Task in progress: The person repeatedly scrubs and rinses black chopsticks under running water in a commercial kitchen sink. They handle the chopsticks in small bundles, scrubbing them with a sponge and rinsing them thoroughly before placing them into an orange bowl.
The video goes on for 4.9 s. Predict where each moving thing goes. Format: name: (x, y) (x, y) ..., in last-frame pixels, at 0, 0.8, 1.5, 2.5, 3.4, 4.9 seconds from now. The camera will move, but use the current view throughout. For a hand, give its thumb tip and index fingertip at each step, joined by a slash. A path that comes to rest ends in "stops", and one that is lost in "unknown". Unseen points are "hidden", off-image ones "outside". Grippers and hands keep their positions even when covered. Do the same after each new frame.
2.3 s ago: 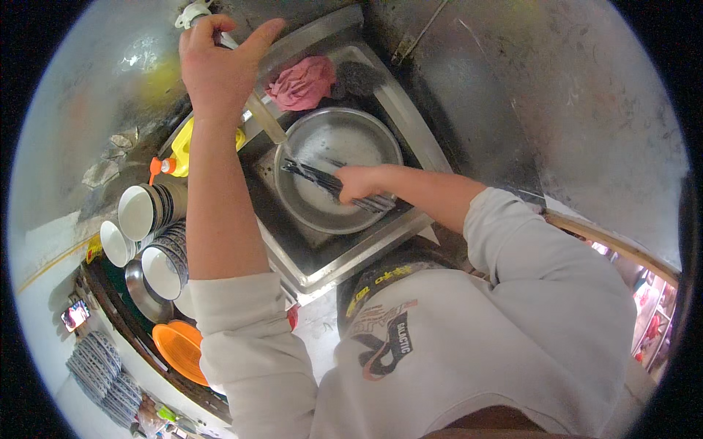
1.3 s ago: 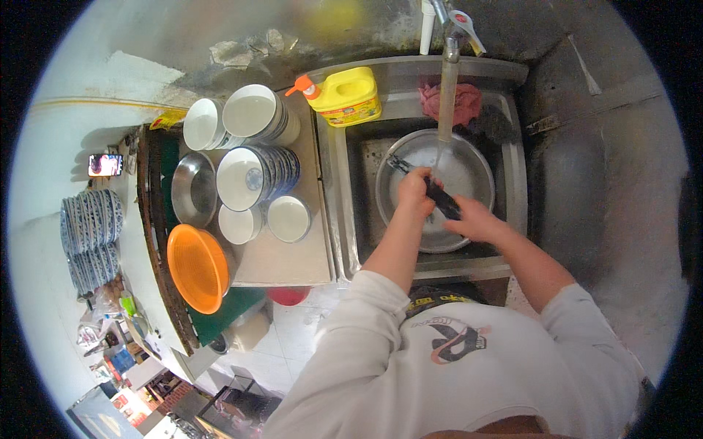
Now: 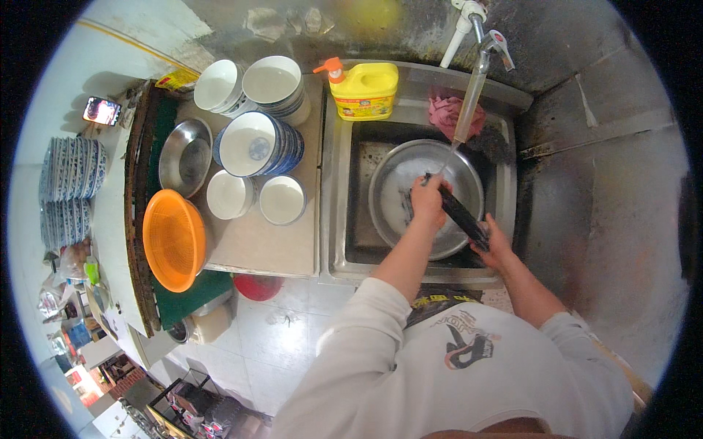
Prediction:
bundle of black chopsticks: (456, 212) (439, 212) (448, 208) (448, 207) (435, 190) (447, 203)
left hand: (438, 174)/(436, 178) (426, 171)/(429, 175) (440, 170)/(439, 170) (434, 167)/(436, 170) (410, 150)/(414, 153) (431, 161)/(433, 164)
right hand: (483, 217)/(475, 225) (459, 219)/(450, 226) (470, 221)/(463, 227) (472, 215)/(457, 222) (463, 191)/(446, 195) (474, 210)/(463, 214)

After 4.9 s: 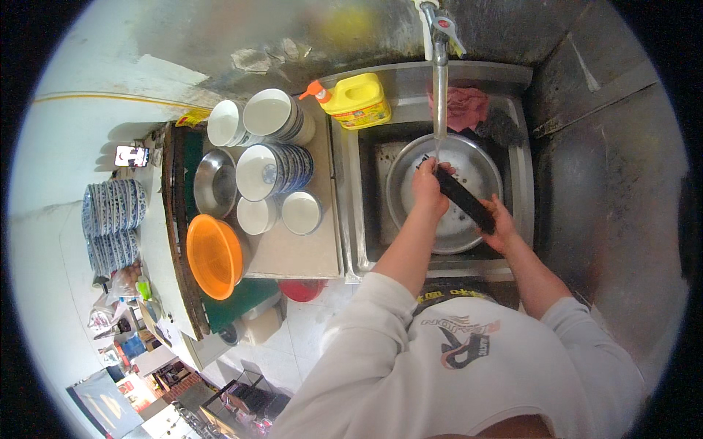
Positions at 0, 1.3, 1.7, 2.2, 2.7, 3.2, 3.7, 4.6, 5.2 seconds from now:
left hand: (434, 157)/(439, 159) (442, 161)/(444, 163) (441, 164)/(441, 166) (442, 168)/(443, 167) (449, 168)/(448, 167) (445, 165)/(446, 164) stops

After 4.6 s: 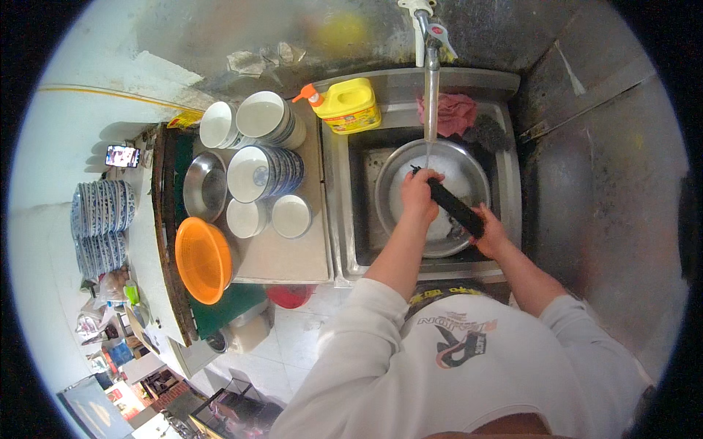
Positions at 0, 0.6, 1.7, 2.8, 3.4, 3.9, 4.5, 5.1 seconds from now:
bundle of black chopsticks: (450, 203) (445, 205) (390, 176) (390, 159) (440, 197) (431, 202) (430, 209) (431, 217)
left hand: (429, 167)/(428, 168) (430, 168)/(431, 166) (346, 158)/(346, 151) (344, 141)/(345, 134) (429, 169)/(428, 170) (429, 188)/(433, 188) (421, 204)/(427, 199) (408, 206)/(426, 204)
right hand: (477, 208)/(468, 214) (469, 212)/(461, 217) (445, 184)/(434, 189) (462, 220)/(459, 217) (431, 201)/(429, 183) (428, 205)/(422, 199) (435, 202)/(430, 201) (438, 211)/(433, 213)

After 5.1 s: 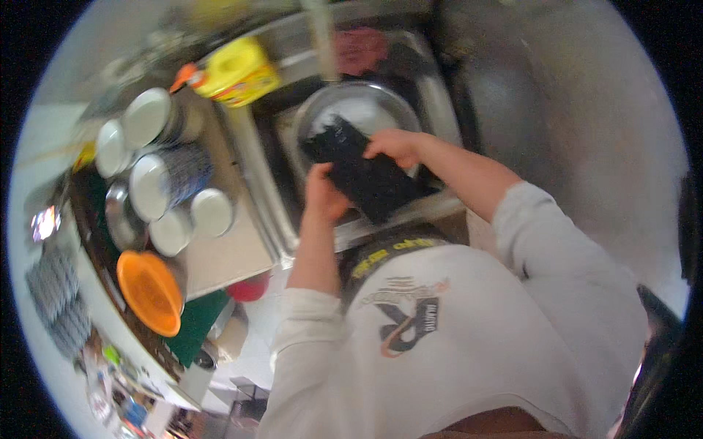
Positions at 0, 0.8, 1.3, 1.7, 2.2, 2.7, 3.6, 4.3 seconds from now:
bundle of black chopsticks: (360, 167) (358, 149) (312, 153) (339, 173) (376, 152) (323, 138) (371, 152) (356, 172)
left hand: (330, 163)/(350, 154) (308, 134)/(338, 125) (259, 147)/(293, 136) (289, 160)/(323, 150) (324, 127)/(360, 125) (274, 129)/(307, 118) (318, 133)/(357, 132) (325, 153)/(350, 149)
right hand: (366, 158)/(361, 162) (364, 127)/(355, 138) (315, 127)/(310, 140) (342, 148)/(335, 161) (381, 125)/(371, 137) (331, 114)/(324, 126) (377, 125)/(368, 139) (355, 158)/(353, 160)

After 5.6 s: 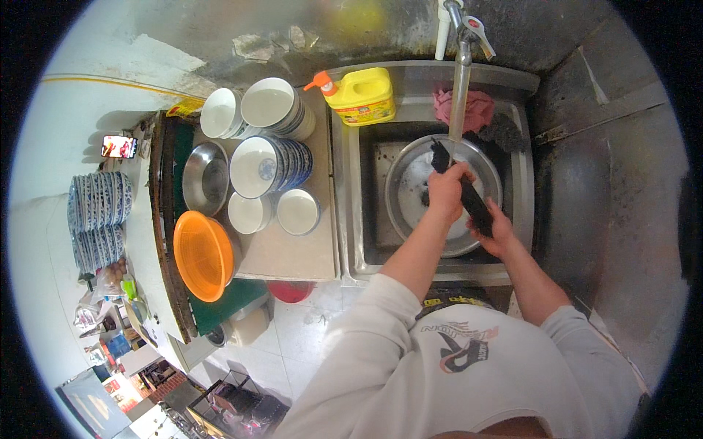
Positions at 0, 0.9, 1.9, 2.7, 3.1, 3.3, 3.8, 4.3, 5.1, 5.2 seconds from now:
bundle of black chopsticks: (462, 189) (463, 194) (463, 201) (461, 201) (465, 191) (457, 197) (467, 199) (461, 195) (463, 204) (471, 198)
left hand: (462, 164)/(461, 166) (449, 161)/(449, 160) (458, 162)/(454, 158) (456, 163)/(452, 162) (461, 161)/(452, 154) (452, 160)/(446, 157) (460, 165)/(453, 159) (453, 167)/(450, 166) (457, 163)/(453, 161) (461, 164)/(457, 163)
right hand: (490, 200)/(478, 206) (493, 201)/(483, 206) (483, 210)/(474, 217) (485, 213)/(476, 219) (489, 207)/(482, 214) (481, 208)/(469, 216) (493, 206)/(481, 212) (497, 202)/(486, 206) (488, 212)/(477, 220) (495, 208)/(485, 214)

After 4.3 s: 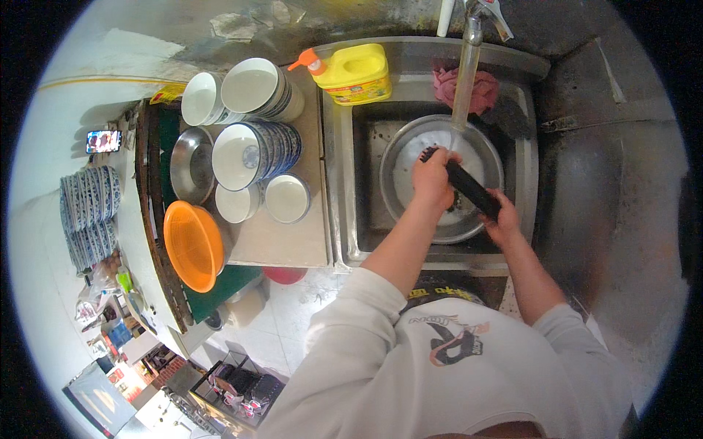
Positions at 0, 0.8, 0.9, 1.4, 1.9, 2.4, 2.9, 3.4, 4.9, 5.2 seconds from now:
bundle of black chopsticks: (461, 182) (463, 191) (471, 185) (473, 185) (469, 190) (462, 182) (425, 161) (395, 195) (192, 234) (191, 234)
left hand: (454, 153)/(450, 152) (458, 149)/(453, 146) (462, 151)/(458, 148) (464, 147)/(461, 147) (465, 149)/(464, 151) (463, 151)/(461, 152) (402, 143)/(397, 141) (411, 185)/(404, 180) (182, 218)/(181, 215) (184, 228)/(178, 227)
right hand: (498, 190)/(487, 194) (489, 200)/(477, 207) (496, 196)/(485, 202) (493, 199)/(480, 204) (487, 200)/(478, 206) (485, 194)/(478, 201) (485, 178)/(477, 175) (477, 211)/(473, 208) (476, 248)/(478, 244) (479, 243)/(478, 242)

